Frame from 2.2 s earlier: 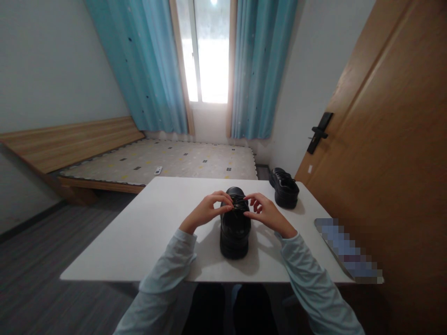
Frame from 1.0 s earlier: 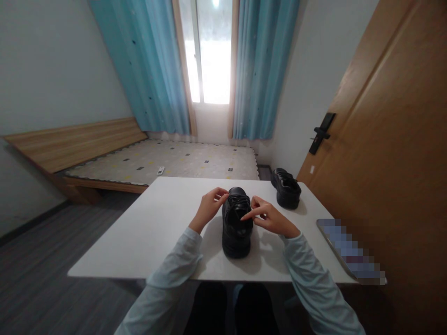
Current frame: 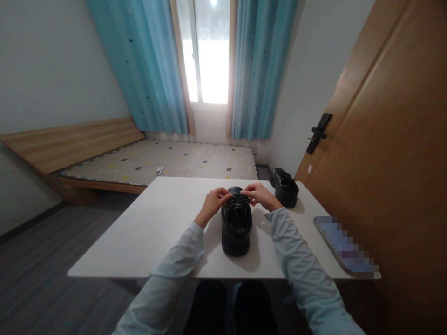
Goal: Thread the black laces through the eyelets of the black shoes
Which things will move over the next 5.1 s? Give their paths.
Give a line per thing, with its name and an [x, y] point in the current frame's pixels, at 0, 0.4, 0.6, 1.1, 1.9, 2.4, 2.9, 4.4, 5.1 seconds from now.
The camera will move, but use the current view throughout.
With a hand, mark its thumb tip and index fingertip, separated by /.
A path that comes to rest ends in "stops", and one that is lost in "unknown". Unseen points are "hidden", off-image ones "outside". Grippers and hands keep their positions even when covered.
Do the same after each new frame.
right hand: [239, 192]/[245, 196] [237, 193]/[244, 197] [239, 191]/[246, 196] [243, 193]/[249, 198] [244, 191]/[249, 194] [242, 195]/[248, 199] [247, 198]/[253, 199] [249, 202]/[250, 200] [241, 197]/[244, 200]

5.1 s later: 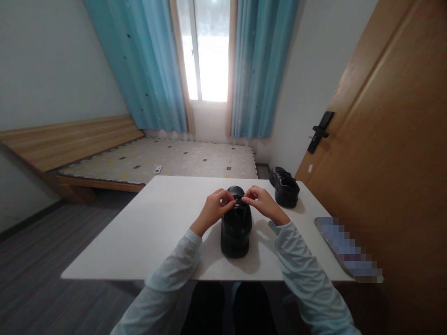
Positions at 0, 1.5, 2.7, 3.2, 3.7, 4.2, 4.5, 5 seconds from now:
left hand: [234, 201]/[233, 203] [225, 211]/[221, 215] [240, 214]/[241, 208] [241, 210]/[243, 210] [244, 219]/[245, 219] [247, 227]/[248, 229] [246, 235]/[252, 237] [246, 248]/[255, 248]
right hand: [242, 198]/[245, 201] [256, 212]/[259, 213] [249, 209]/[253, 208] [237, 220]/[235, 195] [232, 211]/[232, 196] [230, 211]/[232, 197] [228, 212]/[232, 197] [227, 214]/[234, 197]

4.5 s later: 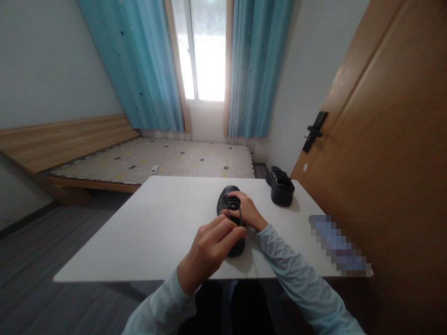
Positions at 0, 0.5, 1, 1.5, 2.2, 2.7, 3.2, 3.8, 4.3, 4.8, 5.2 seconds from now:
black shoelace: [234, 207] [233, 208] [233, 208] [229, 197] [231, 198] [229, 199] [229, 199] [232, 199] stops
left hand: [239, 234]/[244, 235] [237, 246]/[246, 245] [240, 229]/[243, 228] [227, 176]/[225, 176] [224, 187]/[222, 185] [230, 191]/[228, 187] [233, 193]/[233, 192] [233, 201]/[231, 202] [235, 207]/[230, 198] [234, 203]/[235, 201] [234, 208]/[227, 204]
right hand: [223, 212]/[227, 196] [222, 213]/[229, 196] [224, 212]/[231, 195] [234, 202]/[234, 201] [241, 189]/[236, 190] [231, 202]/[225, 203] [225, 209]/[226, 205] [234, 198]/[236, 199] [233, 198]/[237, 198] [234, 200]/[237, 199] [240, 199]/[239, 198]

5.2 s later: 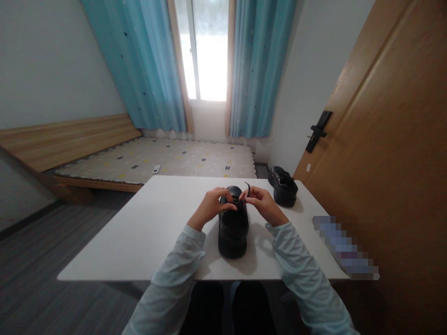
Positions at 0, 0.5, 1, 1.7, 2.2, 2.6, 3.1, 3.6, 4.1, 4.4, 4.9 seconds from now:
left hand: [238, 208]/[231, 204] [229, 192]/[227, 197] [224, 185]/[221, 194] [224, 191]/[219, 198] [228, 193]/[221, 199] [232, 206]/[226, 198] [230, 208]/[227, 207] [228, 208]/[227, 204] [229, 207]/[227, 206] [225, 207]/[227, 207] [225, 202]/[229, 205]
right hand: [244, 200]/[243, 198] [254, 193]/[254, 196] [257, 190]/[256, 198] [253, 193]/[256, 201] [255, 196]/[255, 201] [254, 192]/[247, 206] [244, 216]/[248, 215] [244, 213]/[245, 217] [245, 208]/[237, 208] [244, 206]/[236, 204] [241, 203]/[234, 199]

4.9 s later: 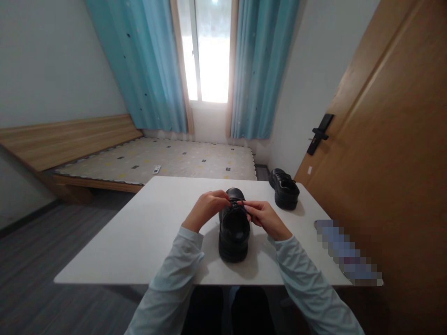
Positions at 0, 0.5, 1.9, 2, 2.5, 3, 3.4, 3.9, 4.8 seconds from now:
left hand: [227, 205]/[231, 208] [232, 204]/[235, 206] [233, 204]/[236, 204] [234, 204]/[236, 203] [236, 205]/[236, 204] [237, 207]/[237, 206] [237, 208]/[236, 207] [234, 208]/[234, 208] [227, 210]/[227, 212]
right hand: [244, 206]/[237, 202] [241, 209]/[236, 203] [242, 207]/[237, 205] [241, 207]/[236, 206] [240, 207]/[238, 208] [240, 207]/[238, 207] [240, 207]/[239, 207] [241, 206]/[243, 208] [247, 212]/[252, 212]

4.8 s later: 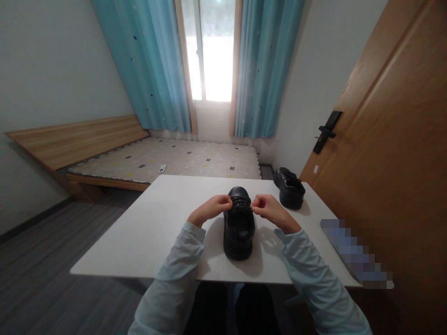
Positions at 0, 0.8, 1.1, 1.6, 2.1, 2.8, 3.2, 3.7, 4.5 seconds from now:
black leather shoe: [239, 223] [239, 223] [239, 223] [239, 223] [238, 223] [254, 200] [264, 189] [265, 186] [265, 185]
black shoelace: [240, 204] [240, 205] [240, 204] [263, 173] stops
left hand: [231, 208]/[230, 209] [231, 210]/[229, 212] [231, 202]/[231, 203] [227, 195]/[228, 197] [226, 196]/[228, 196] [224, 199]/[228, 199] [225, 201]/[228, 200] [228, 203]/[232, 203] [228, 205]/[233, 204]
right hand: [251, 210]/[256, 209] [251, 214]/[256, 214] [252, 210]/[255, 212] [248, 225]/[250, 221] [233, 245]/[237, 238] [255, 211]/[256, 205] [265, 196]/[266, 192] [267, 193]/[269, 189] [269, 192]/[270, 186]

